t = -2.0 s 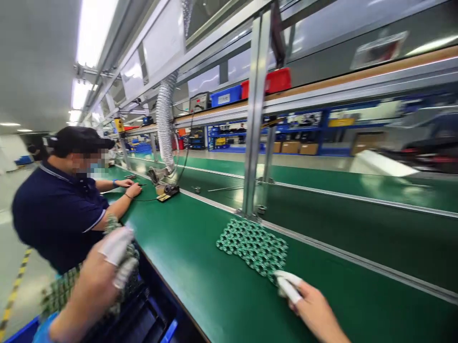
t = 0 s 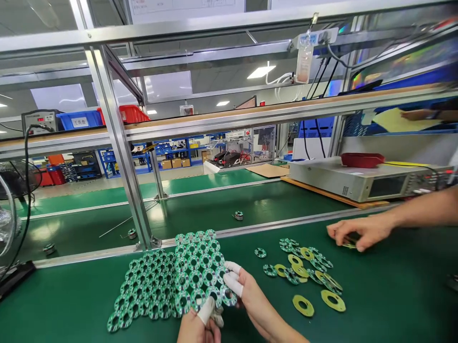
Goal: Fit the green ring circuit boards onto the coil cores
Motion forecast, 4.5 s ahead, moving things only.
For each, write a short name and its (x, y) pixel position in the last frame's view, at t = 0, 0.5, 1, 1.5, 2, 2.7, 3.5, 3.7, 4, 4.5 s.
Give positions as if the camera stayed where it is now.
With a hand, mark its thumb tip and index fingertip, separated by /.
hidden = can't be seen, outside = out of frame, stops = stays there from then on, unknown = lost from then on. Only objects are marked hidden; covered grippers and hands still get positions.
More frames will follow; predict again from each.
panel of green ring circuit boards: (202, 272) (193, 265) (187, 262) (157, 258) (192, 268) (199, 264) (196, 265) (197, 266) stops
left hand: (215, 293)/(217, 316) (206, 288)/(209, 308) (192, 289)/(198, 302) (176, 273)/(184, 284) (208, 301)/(205, 326) (200, 292)/(202, 308) unknown
right hand: (220, 274)/(219, 269) (216, 282)/(222, 293) (209, 281)/(212, 289) (187, 301)/(197, 312) (208, 289)/(214, 291) (213, 280)/(218, 286) (212, 296)/(214, 292) (215, 281)/(217, 284) (211, 293)/(215, 289) (213, 282)/(217, 283)

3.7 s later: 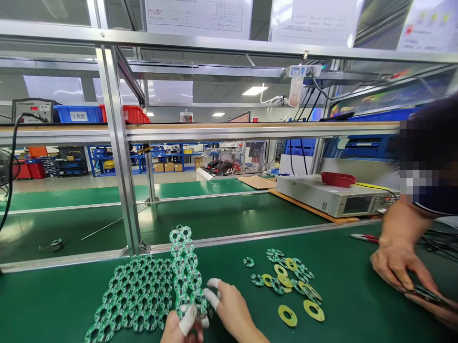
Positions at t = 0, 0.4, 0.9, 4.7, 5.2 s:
left hand: (194, 306)/(204, 327) (199, 310)/(205, 336) (197, 303)/(196, 323) unknown
right hand: (204, 290)/(205, 293) (201, 302)/(204, 298) (203, 290)/(206, 292) unknown

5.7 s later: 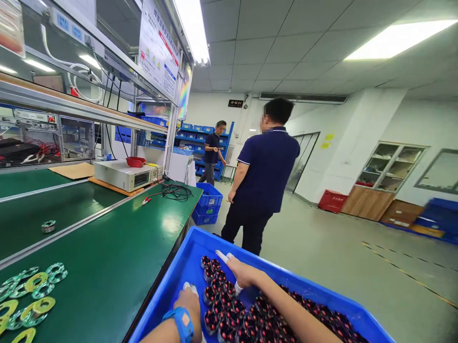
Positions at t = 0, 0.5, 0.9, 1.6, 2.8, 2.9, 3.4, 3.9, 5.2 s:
bunch of black coil cores: (218, 297) (211, 285) (207, 300) (207, 302) (206, 279) (203, 273) outside hidden hidden
right hand: (242, 297)/(219, 251) (227, 291)/(201, 252) (225, 329)/(202, 272) (226, 341)/(202, 274) (213, 300)/(200, 255) (208, 292)/(196, 248) outside unknown

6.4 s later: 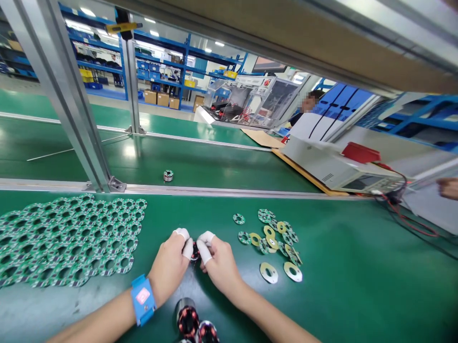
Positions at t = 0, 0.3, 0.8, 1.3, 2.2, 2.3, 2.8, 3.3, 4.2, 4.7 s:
green ring circuit board: (239, 219) (239, 219) (235, 219) (195, 251) (193, 248) (192, 248) (192, 247) (193, 246) (200, 249) (198, 249)
left hand: (186, 240)/(189, 249) (192, 240)/(190, 242) (196, 266)/(188, 249) (197, 260)/(188, 250) (200, 254)/(189, 249) (200, 254)/(189, 249) (200, 255)/(189, 250) (197, 259)/(189, 251) (187, 261)/(196, 266) (194, 265)/(201, 255)
right hand: (198, 243)/(197, 252) (217, 223)/(218, 229) (234, 221)/(237, 219) (199, 261)/(193, 242) (197, 255)/(193, 240) (197, 257)/(193, 240) (197, 261)/(194, 242) (198, 254)/(194, 244) (202, 260)/(195, 241) (219, 270)/(209, 266)

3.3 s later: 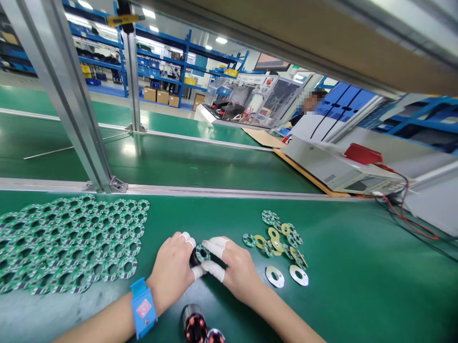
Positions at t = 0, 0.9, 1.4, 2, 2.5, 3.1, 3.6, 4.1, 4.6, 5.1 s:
black coil core with copper windings: (197, 256) (216, 266) (211, 264) (159, 172) (14, 164) stops
green ring circuit board: (203, 253) (215, 261) (212, 261) (159, 169) (9, 157) stops
black coil core with copper windings: (215, 337) (215, 337) (215, 337) (215, 337) (204, 261) (202, 261) (202, 257) stops
green ring circuit board: (248, 240) (248, 240) (248, 240) (248, 240) (248, 240) (248, 240) (242, 239) (217, 251) (218, 244) (209, 255)
left hand: (201, 263)/(193, 255) (192, 265)/(201, 270) (199, 270)/(206, 260) (165, 175)/(161, 167) (198, 277)/(211, 245) (199, 268)/(205, 268) (188, 250)/(204, 232) (209, 247)/(207, 263) (207, 271)/(199, 255) (210, 266)/(196, 257)
right hand: (204, 259)/(199, 248) (208, 265)/(200, 245) (226, 275)/(215, 271) (216, 333)/(199, 308) (207, 272)/(207, 252) (209, 302)/(204, 299) (241, 243)/(242, 235) (214, 262)/(213, 239) (216, 253)/(212, 241) (209, 264)/(205, 247)

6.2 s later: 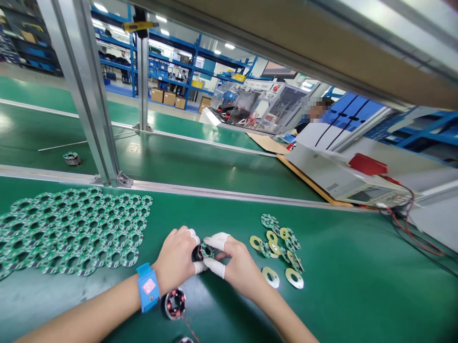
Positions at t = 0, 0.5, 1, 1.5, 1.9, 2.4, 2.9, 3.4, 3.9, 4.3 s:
right hand: (208, 260)/(198, 249) (209, 261)/(199, 253) (206, 263)/(202, 256) (208, 263)/(201, 244) (213, 245)/(212, 251) (213, 245)/(211, 252) (208, 259)/(202, 244) stops

